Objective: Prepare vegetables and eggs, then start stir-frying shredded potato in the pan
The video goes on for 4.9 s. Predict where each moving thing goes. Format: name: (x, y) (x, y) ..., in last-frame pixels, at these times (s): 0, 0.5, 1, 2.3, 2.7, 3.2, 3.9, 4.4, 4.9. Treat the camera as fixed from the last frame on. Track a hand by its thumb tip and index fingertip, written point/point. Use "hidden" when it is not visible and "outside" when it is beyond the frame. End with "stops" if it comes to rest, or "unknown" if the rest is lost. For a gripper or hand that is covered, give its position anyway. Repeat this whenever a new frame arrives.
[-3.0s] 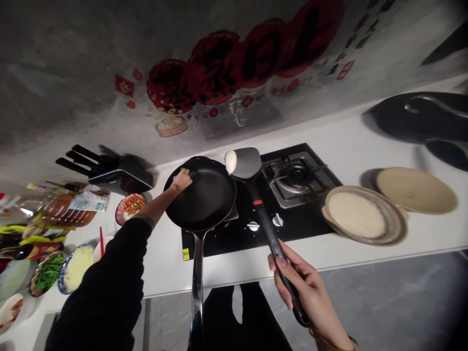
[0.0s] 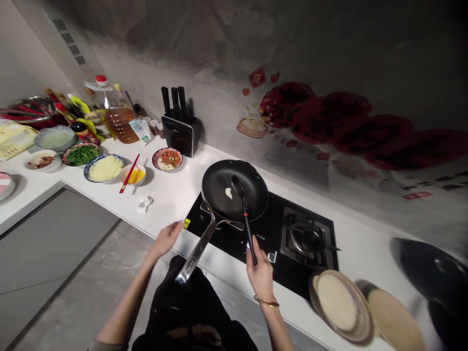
black spatula with red band: (246, 214) (246, 211) (242, 213) (246, 215) (248, 213) (250, 217) (246, 209) (247, 203) (251, 208)
left hand: (181, 223)/(181, 223) (207, 241)/(208, 251) (206, 237)/(206, 247) stops
right hand: (250, 250)/(253, 236) (252, 248)/(256, 234) (239, 249)/(246, 235) (249, 251)/(254, 236) (254, 252)/(256, 235) (254, 257)/(257, 240) (256, 245)/(255, 228) (274, 237)/(267, 220) (277, 239)/(269, 225)

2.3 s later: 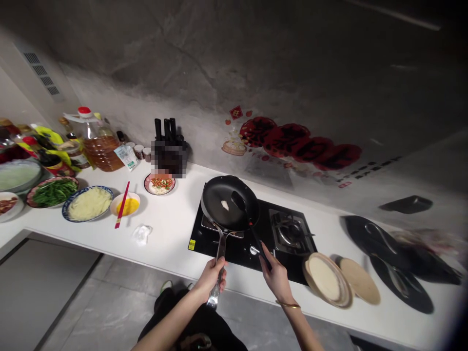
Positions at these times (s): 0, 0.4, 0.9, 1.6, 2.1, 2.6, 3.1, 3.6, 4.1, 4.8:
black spatula with red band: (251, 224) (253, 223) (254, 226) (250, 219) (251, 213) (254, 218) (242, 206) (250, 214) (243, 197) (240, 205)
right hand: (262, 257)/(261, 242) (266, 256)/(263, 240) (267, 261)/(264, 245) (266, 250)/(261, 234) (279, 238)/(269, 225) (282, 240)/(271, 229) (267, 227)/(258, 217) (279, 232)/(268, 222) (266, 212)/(258, 204) (264, 225)/(256, 216)

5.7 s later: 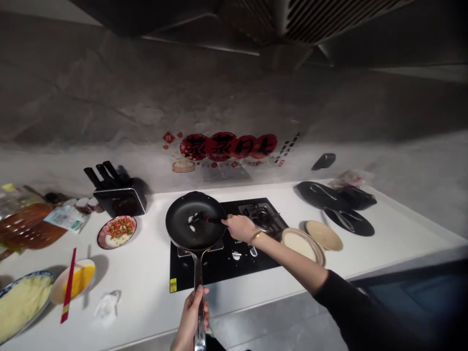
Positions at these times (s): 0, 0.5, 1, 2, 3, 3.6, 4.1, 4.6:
black spatula with red band: (207, 219) (210, 221) (224, 214) (209, 235) (201, 231) (200, 231) (194, 226) hidden
left hand: (202, 283)/(207, 291) (202, 283)/(207, 291) (205, 282)/(209, 291) (202, 284)/(208, 292) (200, 283)/(207, 293) (195, 287)/(203, 301) (197, 285)/(205, 296) (198, 284)/(206, 295)
right hand: (231, 228)/(223, 223) (229, 227)/(223, 224) (242, 224)/(237, 220) (234, 237)/(227, 237) (225, 229)/(216, 226) (227, 229)/(217, 227) (220, 226)/(211, 223) unknown

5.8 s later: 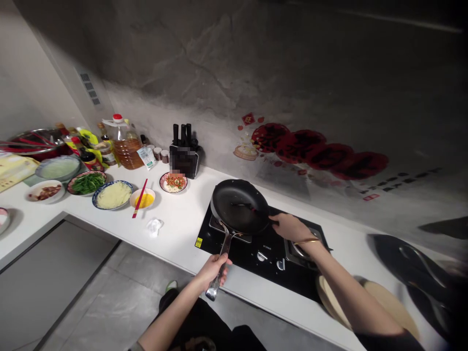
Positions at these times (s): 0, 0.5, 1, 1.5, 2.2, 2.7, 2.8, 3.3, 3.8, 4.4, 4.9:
black spatula with red band: (255, 212) (259, 216) (270, 233) (262, 230) (259, 231) (252, 224) (255, 222) (254, 235) (255, 235) (262, 237) (257, 239)
right hand: (276, 225)/(268, 217) (282, 244)/(275, 234) (282, 276)/(282, 267) (278, 265)/(275, 260) (274, 266)/(273, 258) (271, 255)/(269, 246) (274, 251)/(271, 243) (262, 273)/(263, 262) (262, 273)/(264, 264) (267, 276)/(264, 263) (257, 282)/(256, 269)

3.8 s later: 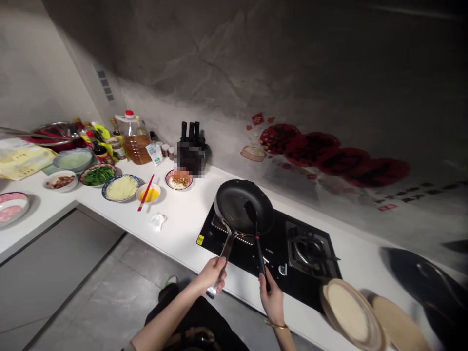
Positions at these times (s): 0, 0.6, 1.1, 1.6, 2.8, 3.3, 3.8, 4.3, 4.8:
black spatula with red band: (257, 237) (265, 239) (259, 241) (262, 242) (261, 232) (198, 190) (185, 182) stops
right hand: (262, 276)/(265, 267) (267, 278)/(265, 265) (257, 284)/(256, 271) (265, 285)/(263, 269) (275, 265)/(267, 268) (203, 211)/(204, 217) (193, 195)/(193, 201) (194, 195)/(194, 200) (195, 191)/(197, 197)

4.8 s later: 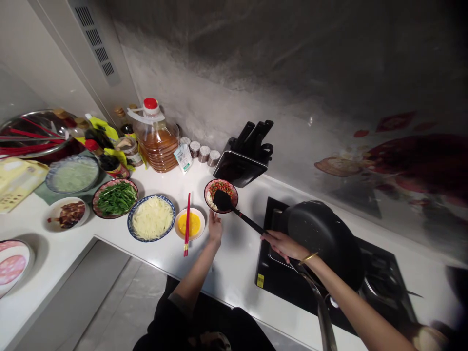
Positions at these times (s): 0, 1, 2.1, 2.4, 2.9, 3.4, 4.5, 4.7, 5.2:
black spatula with red band: (238, 212) (239, 212) (235, 212) (236, 213) (235, 212) (238, 213) (355, 304) (362, 310) (331, 299)
scoop of chopped garlic: hidden hidden (211, 204) (212, 203) (211, 203) (213, 197) hidden hidden (314, 245)
left hand: (220, 219)/(212, 207) (221, 211)/(220, 204) (208, 202)/(210, 205) (209, 202)/(211, 205) (209, 199)/(209, 202) (206, 186)/(213, 186) (268, 334)/(283, 339) (256, 346)/(270, 348) (167, 294)/(170, 285)
right hand: (261, 234)/(261, 241) (262, 232)/(261, 239) (257, 234)/(256, 242) (259, 233)/(258, 241) (257, 233)/(254, 240) (263, 238)/(256, 245) outside outside/(365, 349) unknown

